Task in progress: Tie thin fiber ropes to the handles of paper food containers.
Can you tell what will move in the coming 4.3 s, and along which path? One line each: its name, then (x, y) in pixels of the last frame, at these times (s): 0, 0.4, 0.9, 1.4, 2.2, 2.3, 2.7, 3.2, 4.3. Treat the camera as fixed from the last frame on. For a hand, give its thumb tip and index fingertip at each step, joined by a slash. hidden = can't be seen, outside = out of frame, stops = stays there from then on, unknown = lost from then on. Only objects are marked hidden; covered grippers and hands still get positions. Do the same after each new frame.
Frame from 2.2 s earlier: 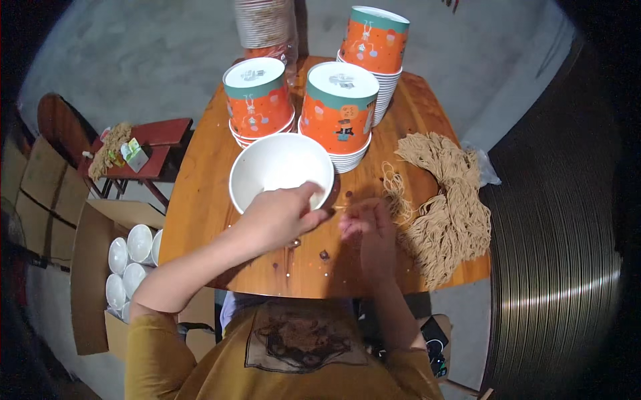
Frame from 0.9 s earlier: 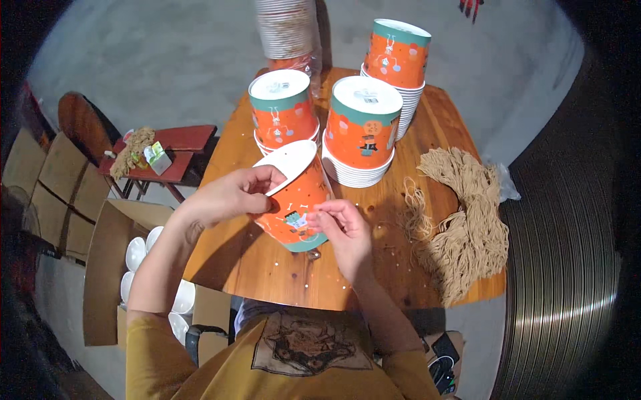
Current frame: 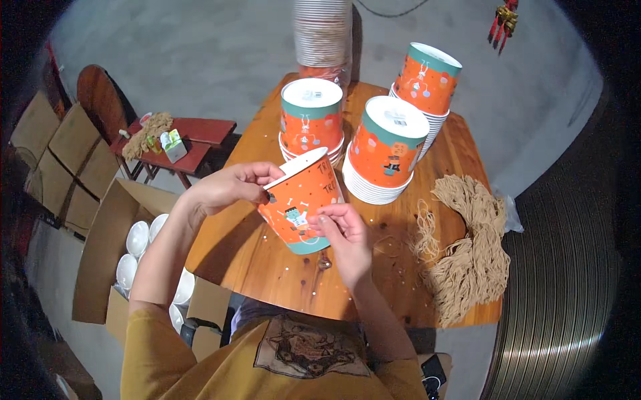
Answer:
orange printed paper bucket: (301, 202) (295, 202) (299, 194) (305, 185) (291, 205) (293, 206) (292, 206) (294, 207) (304, 213)
thin tan fiber rope strand: (381, 240) (366, 243) (345, 238) (344, 234) (337, 241) (376, 241) stops
left hand: (262, 199)/(284, 185) (249, 199)/(276, 183) (263, 193)/(287, 174) (284, 198)/(299, 193) (294, 231)/(295, 227) (289, 213)/(292, 214) (283, 210)/(301, 194) (275, 217)/(300, 202) (298, 244)/(327, 220)
right hand: (322, 217)/(319, 212) (303, 224)/(301, 220) (335, 194)/(334, 190) (343, 193)/(342, 190) (335, 218)/(333, 213) (332, 221)/(330, 214) (322, 222)/(320, 216) (320, 224)/(319, 216) (336, 233)/(332, 240)

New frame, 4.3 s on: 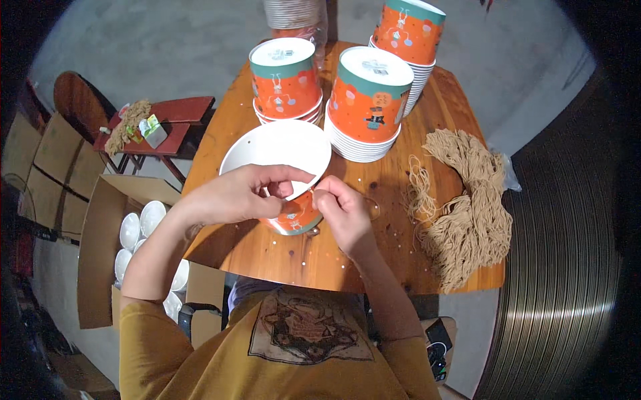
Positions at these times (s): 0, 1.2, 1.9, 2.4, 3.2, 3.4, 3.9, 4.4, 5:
thin tan fiber rope strand: (369, 202) (320, 185) (332, 179) (341, 186) (334, 189) (332, 187) (327, 192) stops
left hand: (277, 212)/(308, 182) (313, 166)/(312, 169) (331, 185)/(333, 192) (337, 184)/(337, 195) (328, 193)/(333, 180) (329, 189)/(334, 175) (324, 194)/(325, 185) (320, 193)/(318, 187) (322, 198)/(321, 181)
right hand: (319, 196)/(315, 204) (333, 185)/(335, 177) (331, 166)/(328, 161) (349, 181)/(350, 179) (339, 193)/(347, 181) (337, 192)/(345, 185) (333, 194)/(339, 194) (331, 199)/(341, 195) (334, 193)/(335, 195)

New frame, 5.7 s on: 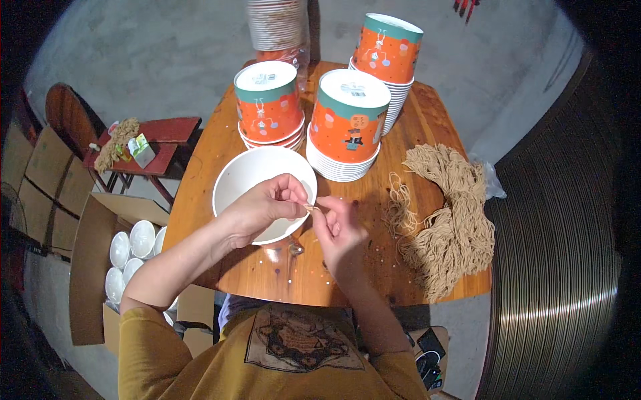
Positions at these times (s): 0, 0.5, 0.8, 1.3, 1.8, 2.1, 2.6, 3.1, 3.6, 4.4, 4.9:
orange printed paper bucket: (264, 197) (264, 197) (264, 197) (264, 197) (264, 197) (264, 197) (263, 195) (272, 195) (272, 187) (270, 185) (289, 201)
thin tan fiber rope strand: (309, 209) (309, 208) (309, 208) (311, 213) (316, 215) (312, 216) (319, 219) (287, 218) (276, 204) (273, 199) (265, 192)
left hand: (304, 213)/(302, 198) (306, 214)/(304, 200) (308, 217)/(307, 199) (299, 214)/(300, 210) (306, 213)/(304, 210) (306, 211)/(301, 209) (296, 232)/(282, 216) (269, 247)/(262, 236) (271, 207)/(264, 211) (262, 233)/(264, 222) (235, 223)/(241, 219)
right hand: (316, 213)/(321, 203) (314, 214)/(315, 209) (316, 212)/(316, 207) (324, 217)/(323, 214) (316, 222)/(321, 208) (316, 219)/(322, 216) (333, 224)/(337, 217) (285, 199)/(286, 196) (281, 194)/(284, 192) (284, 186)/(288, 182) (290, 177)/(295, 177)

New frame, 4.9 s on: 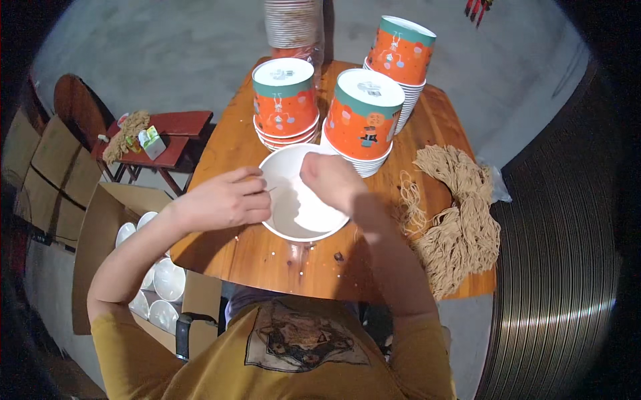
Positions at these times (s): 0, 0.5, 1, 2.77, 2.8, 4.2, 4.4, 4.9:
orange printed paper bucket: (306, 193) (273, 175) (272, 173) (302, 174) (301, 174) (292, 173) stops
thin tan fiber rope strand: (280, 185) (318, 161) (305, 176) (322, 191) (321, 191) (315, 173) stops
left hand: (250, 213)/(257, 209) (225, 164)/(235, 158) (348, 206)/(343, 202) (310, 198)/(317, 188) (309, 198)/(317, 188) (297, 190)/(302, 185) (298, 188)/(296, 190) (301, 166)/(304, 168)
right hand: (305, 171)/(310, 171) (399, 172)/(396, 158) (350, 189)/(337, 181) (326, 201)/(324, 194) (326, 201)/(324, 194) (309, 199)/(317, 198) (310, 199)/(317, 197) (319, 197)/(324, 194)

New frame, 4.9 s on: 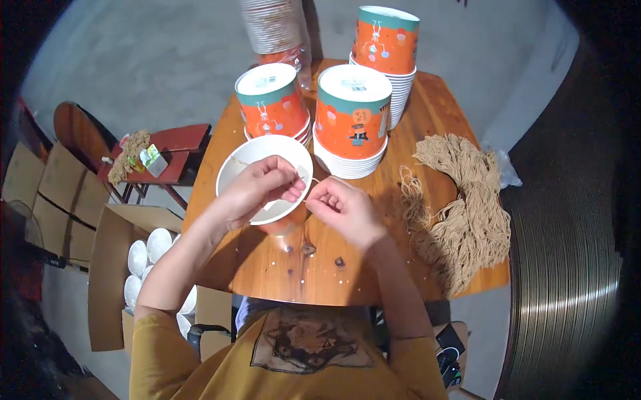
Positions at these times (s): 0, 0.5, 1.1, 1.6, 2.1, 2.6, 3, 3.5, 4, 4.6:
thin tan fiber rope strand: (302, 178) (299, 186) (312, 181) (322, 180) (318, 191) (319, 183) stops
left hand: (288, 174)/(292, 176) (308, 184)/(310, 182) (313, 185)/(316, 188) (318, 186)/(319, 188) (317, 185)/(321, 182) (318, 190)/(317, 179) (311, 188)/(315, 177) (317, 187)/(313, 186) stops
right hand: (310, 204)/(315, 200) (310, 192)/(309, 188) (315, 172)/(316, 172) (329, 182)/(333, 174) (319, 200)/(323, 194) (324, 193)/(328, 185) (325, 190)/(330, 186) stops

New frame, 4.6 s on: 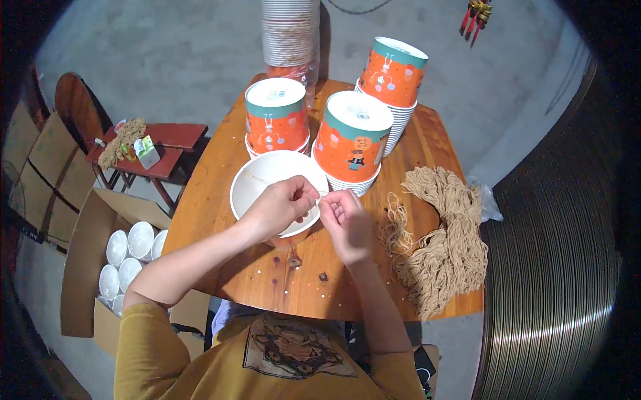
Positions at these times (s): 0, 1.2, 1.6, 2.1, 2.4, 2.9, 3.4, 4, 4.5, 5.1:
left hand: (313, 201)/(313, 199) (316, 206)/(313, 183) (316, 209)/(315, 185) (318, 207)/(315, 184) (319, 207)/(317, 184) (319, 208)/(318, 186) (320, 208)/(319, 187) (320, 209)/(321, 188) (324, 214)/(326, 194) (319, 207)/(318, 206)
right hand: (323, 205)/(326, 203) (326, 203)/(327, 202) (326, 204)/(329, 203) (329, 210)/(334, 199) (329, 211)/(330, 200) (333, 205)/(330, 210) (328, 211)/(331, 205) (331, 212)/(333, 204) (330, 212)/(332, 209) (337, 216)/(338, 212)

